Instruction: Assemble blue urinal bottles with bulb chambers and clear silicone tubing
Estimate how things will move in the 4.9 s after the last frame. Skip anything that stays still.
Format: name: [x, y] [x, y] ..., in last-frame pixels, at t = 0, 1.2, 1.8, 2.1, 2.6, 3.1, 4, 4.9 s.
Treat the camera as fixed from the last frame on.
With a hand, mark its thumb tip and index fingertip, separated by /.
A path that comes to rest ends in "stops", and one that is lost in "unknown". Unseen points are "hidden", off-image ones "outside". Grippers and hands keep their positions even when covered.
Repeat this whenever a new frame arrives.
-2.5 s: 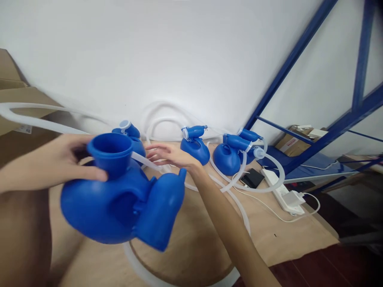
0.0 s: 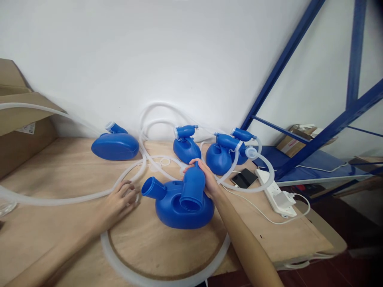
blue bulb chamber with handle: [193, 187] [196, 186] [195, 186] [196, 194] [205, 211] [210, 223] [196, 178] [176, 150]
white bottle neck ring: hidden [153, 185] [149, 195] [149, 196] [141, 186] [141, 186] [141, 186] hidden
white chamber rim ring: [165, 161] [165, 161] [165, 161] [165, 161] [166, 162] [167, 163] [145, 143] [159, 146]
left hand: [134, 199]/[137, 196] [155, 190]/[162, 180] [158, 197]/[171, 182] [160, 199]/[170, 186] [165, 156]/[169, 166] [174, 165]/[169, 164] [147, 147]/[155, 128] [163, 149]/[167, 129]
right hand: [197, 159]/[192, 163] [203, 177]/[191, 165] [200, 180]/[193, 167] [209, 189]/[189, 172] [222, 206]/[192, 185] [219, 207]/[190, 197] [197, 138]/[189, 152] [191, 140]/[181, 141]

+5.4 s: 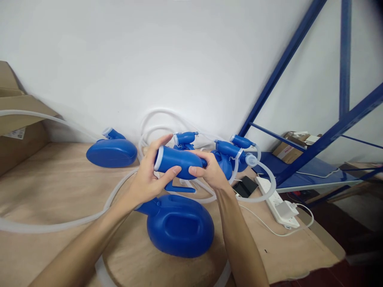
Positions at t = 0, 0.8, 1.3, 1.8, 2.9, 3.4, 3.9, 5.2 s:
blue urinal bottle: [180, 226] [181, 226] [188, 224] stops
blue bulb chamber with handle: [181, 163] [204, 171] [185, 173] [203, 171] [178, 178] stops
white bottle neck ring: hidden [147, 196] [155, 196] stops
white chamber rim ring: [159, 158] [188, 170] [171, 173] [189, 170] [166, 178] stops
clear silicone tube with bottle cap: [103, 273] [103, 273] [103, 273] [103, 264] [102, 242] [117, 208] [165, 160] [169, 153]
left hand: [179, 168]/[171, 135] [149, 213]/[157, 198] [160, 167]/[159, 173] [160, 171]/[157, 163] [162, 154]/[163, 152] [159, 160]/[161, 158] [156, 161]/[158, 158] [169, 157]/[165, 162]
right hand: [186, 167]/[180, 155] [203, 175]/[202, 163] [185, 178]/[185, 162] [203, 174]/[203, 161] [182, 180]/[179, 168] [189, 172]/[189, 182] [203, 191]/[194, 161] [198, 160]/[196, 155]

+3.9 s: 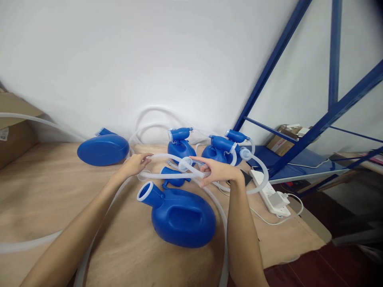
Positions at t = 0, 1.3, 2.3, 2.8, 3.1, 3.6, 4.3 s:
blue urinal bottle: [183, 218] [183, 218] [183, 218] [186, 220] [187, 222] [187, 223] [187, 225]
clear silicone tube with bottle cap: [159, 157] [159, 149] [155, 158] [153, 174] [95, 171] [103, 202] [121, 198]
left hand: [151, 158]/[153, 156] [162, 154]/[158, 159] [140, 165]/[142, 165] [139, 185]/[145, 186] [142, 189]/[150, 186] [162, 202]/[164, 181] [161, 200]/[170, 181]
right hand: [197, 185]/[188, 157] [191, 155]/[190, 151] [186, 164]/[179, 153] [174, 207]/[168, 190] [174, 217]/[170, 189] [174, 209]/[180, 192] [173, 212]/[177, 192]

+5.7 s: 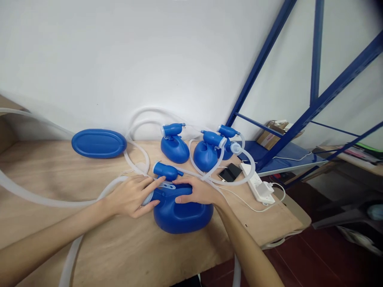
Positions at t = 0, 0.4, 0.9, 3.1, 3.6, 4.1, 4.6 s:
blue urinal bottle: [183, 210] [182, 214] [180, 213] [158, 200] stops
blue bulb chamber with handle: [166, 171] [166, 171] [166, 171] [165, 169] [163, 167] [159, 143] [145, 148]
white chamber rim ring: [154, 167] [154, 167] [154, 167] [155, 166] [153, 163] [147, 133] hidden
clear silicone tube with bottle cap: [75, 247] [78, 218] [77, 210] [45, 191] stops
translucent lid with strap: hidden hidden hidden hidden [134, 157] [113, 134] [120, 143]
left hand: [158, 198]/[165, 182] [159, 198]/[163, 195] [162, 193]/[161, 192] unknown
right hand: [174, 202]/[170, 181] [169, 194]/[162, 190] [163, 197]/[162, 187] [168, 167]/[174, 162] [163, 173]/[170, 165] [164, 145]/[162, 138] [151, 163]/[149, 137]

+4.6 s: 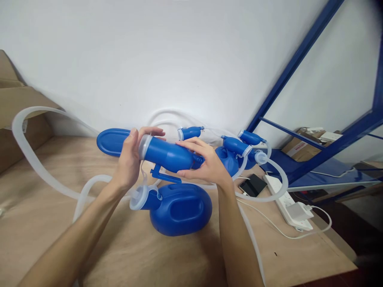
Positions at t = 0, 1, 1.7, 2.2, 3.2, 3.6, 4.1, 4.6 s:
blue bulb chamber with handle: [170, 155] [160, 172] [162, 175] [176, 161] [167, 146] [170, 145] [173, 146] [175, 147]
translucent lid with strap: [144, 147] [127, 168] [131, 169] [149, 160] [142, 146] [147, 146] [152, 149] [151, 151]
left hand: [139, 126]/[162, 133] [118, 122]/[173, 147] [136, 122]/[171, 152] [165, 179]/[172, 151] [167, 150]/[158, 135] [167, 148]/[160, 134] [169, 151]/[166, 132] [170, 163]/[166, 134]
right hand: [174, 172]/[172, 142] [167, 171]/[156, 155] [158, 182]/[154, 160] [188, 143]/[180, 146] [168, 158]/[170, 154] [171, 156]/[176, 158] [177, 158]/[186, 163] [181, 151]/[183, 156]

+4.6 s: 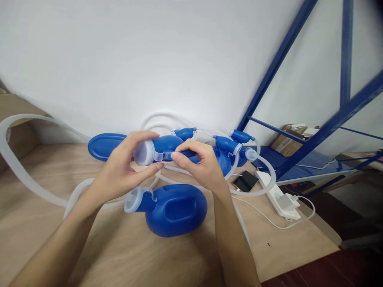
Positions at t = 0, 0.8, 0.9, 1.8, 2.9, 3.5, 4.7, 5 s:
blue bulb chamber with handle: [167, 147] [140, 145] [142, 144] [141, 141] [147, 145] [151, 147] stops
clear silicone tube with bottle cap: [72, 201] [107, 187] [107, 187] [110, 188] [241, 221] [246, 227] stops
translucent lid with strap: [144, 152] [121, 140] [119, 139] [111, 137] [119, 141] [124, 142] stops
left hand: [162, 163]/[158, 136] [138, 138]/[130, 135] [138, 135]/[130, 134] [130, 135]/[125, 129] [139, 139]/[133, 132] [145, 144]/[138, 134] stops
right hand: [172, 151]/[175, 156] [187, 161]/[179, 155] [191, 158]/[183, 152] [196, 157]/[188, 149] [188, 185]/[181, 176] [182, 174]/[177, 173] [172, 177]/[166, 179] [169, 185]/[169, 180]

